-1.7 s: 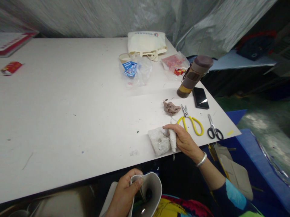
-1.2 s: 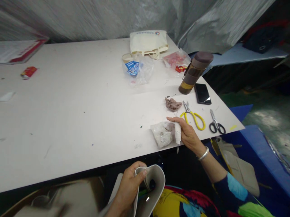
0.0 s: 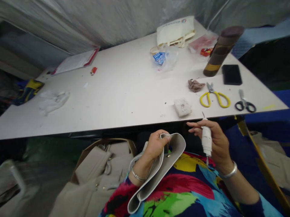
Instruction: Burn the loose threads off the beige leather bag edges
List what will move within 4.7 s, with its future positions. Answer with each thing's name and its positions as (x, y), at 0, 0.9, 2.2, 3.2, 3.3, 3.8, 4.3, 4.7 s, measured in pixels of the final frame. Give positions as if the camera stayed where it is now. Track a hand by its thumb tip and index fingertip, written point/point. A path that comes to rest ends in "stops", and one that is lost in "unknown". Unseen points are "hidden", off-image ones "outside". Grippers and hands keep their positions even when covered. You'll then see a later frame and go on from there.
beige leather bag: (159, 169) (128, 144) (144, 143) (149, 150) (149, 150) (149, 152) stops
white wrapped thread-burning tool: (207, 139) (190, 154) (173, 142) (177, 152) (177, 151) (175, 152) stops
left hand: (171, 140)/(169, 138) (96, 129)/(92, 128) (122, 140)/(117, 140) (126, 150)/(125, 152) stops
right hand: (195, 133)/(197, 127) (177, 146)/(176, 139) (175, 146)/(166, 137) (178, 153)/(169, 145) (177, 153)/(169, 145) (178, 156)/(167, 146) stops

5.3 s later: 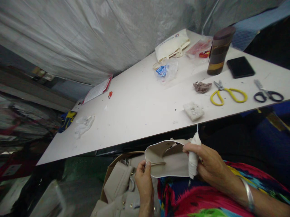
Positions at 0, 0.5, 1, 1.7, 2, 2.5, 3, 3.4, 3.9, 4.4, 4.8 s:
beige leather bag: (169, 159) (169, 160) (169, 159) (169, 160) (169, 160) (167, 161) (162, 190) (186, 184) (189, 181) (183, 167) (182, 163)
white wrapped thread-burning tool: (193, 156) (193, 156) (192, 157) (192, 156) (192, 157) (195, 151) (191, 155) (185, 153) (189, 153) (189, 146) (188, 146)
left hand: (149, 162)/(148, 161) (150, 161)/(148, 161) (149, 162)/(148, 161) (148, 162)/(147, 162) (148, 162)/(147, 162) (141, 167)/(140, 164) (137, 149)/(141, 151) (170, 147)/(175, 148) (176, 146)/(177, 147) (173, 142)/(175, 138) (173, 141)/(174, 138)
right hand: (198, 158)/(184, 151) (197, 159)/(183, 151) (197, 158)/(183, 151) (195, 157)/(182, 150) (196, 157)/(182, 150) (192, 151)/(186, 146) (171, 160)/(181, 151) (177, 151)/(175, 147) (182, 147)/(181, 147) (178, 141)/(181, 139) (179, 140)/(179, 138)

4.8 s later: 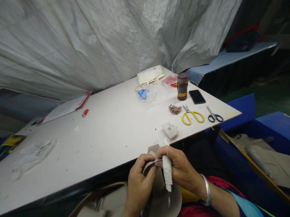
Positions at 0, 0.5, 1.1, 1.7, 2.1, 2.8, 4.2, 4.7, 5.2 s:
left hand: (154, 165)/(155, 162) (157, 163)/(155, 163) (158, 162)/(156, 162) stops
right hand: (159, 163)/(158, 162) (160, 162)/(160, 159) (164, 161)/(163, 160) (164, 160)/(163, 159) (164, 160)/(163, 159) (164, 160)/(163, 159) (165, 162)/(162, 161) (164, 163)/(160, 158) (163, 160)/(161, 160)

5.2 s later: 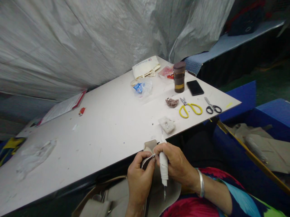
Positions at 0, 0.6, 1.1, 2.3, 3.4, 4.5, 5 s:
beige leather bag: (160, 187) (159, 187) (158, 187) (159, 179) (142, 187) (136, 180) (136, 187)
white wrapped thread-burning tool: (164, 164) (164, 165) (168, 164) (186, 138) (192, 165) (149, 167) (161, 165)
left hand: (153, 157)/(152, 158) (153, 158)/(151, 158) (151, 158)/(151, 155) (151, 157)/(151, 157) (107, 187)/(103, 188) (124, 192)/(121, 195) (111, 201)/(101, 202)
right hand: (158, 157)/(156, 157) (158, 159)/(156, 158) (158, 158)/(155, 154) (175, 132)/(173, 127) (170, 164)/(170, 157) (153, 159)/(143, 159) (153, 164)/(152, 163)

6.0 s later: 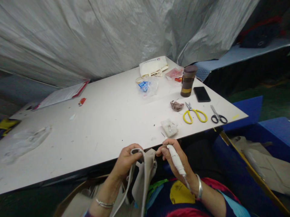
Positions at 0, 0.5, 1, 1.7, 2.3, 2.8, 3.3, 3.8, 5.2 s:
beige leather bag: (141, 182) (161, 174) (166, 168) (167, 167) (170, 171) (171, 169) (166, 167) (166, 167) (165, 169)
white wrapped thread-burning tool: (176, 159) (199, 134) (191, 129) (194, 130) (194, 140) (194, 142) (198, 133) (192, 124) (186, 138)
left hand: (143, 152)/(141, 154) (170, 149)/(167, 151) (169, 149)/(169, 151) (171, 149)/(170, 152) (175, 150)/(173, 153) (174, 151)/(172, 153) (169, 148)/(167, 150) stops
right hand: (163, 149)/(163, 145) (187, 129)/(186, 130) (178, 127)/(179, 127) (183, 129)/(182, 133) (182, 139)/(181, 145) (180, 141)/(180, 147) (185, 130)/(183, 133) (180, 123)/(180, 126) (174, 138)/(174, 141)

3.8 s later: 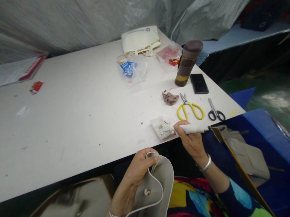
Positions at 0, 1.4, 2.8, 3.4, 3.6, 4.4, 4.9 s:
beige leather bag: (156, 187) (155, 191) outside outside outside outside outside
white wrapped thread-burning tool: (192, 129) (183, 145) (184, 184) (186, 198) (192, 201) outside outside
left hand: (160, 157)/(157, 158) (160, 158)/(157, 158) (165, 174)/(158, 172) (161, 183)/(163, 173) (164, 185)/(164, 176) outside outside
right hand: (176, 126)/(175, 130) (168, 146)/(167, 149) (162, 183)/(166, 169) (162, 187)/(166, 182) (164, 189)/(169, 186) (147, 216)/(151, 213) outside/(155, 216)

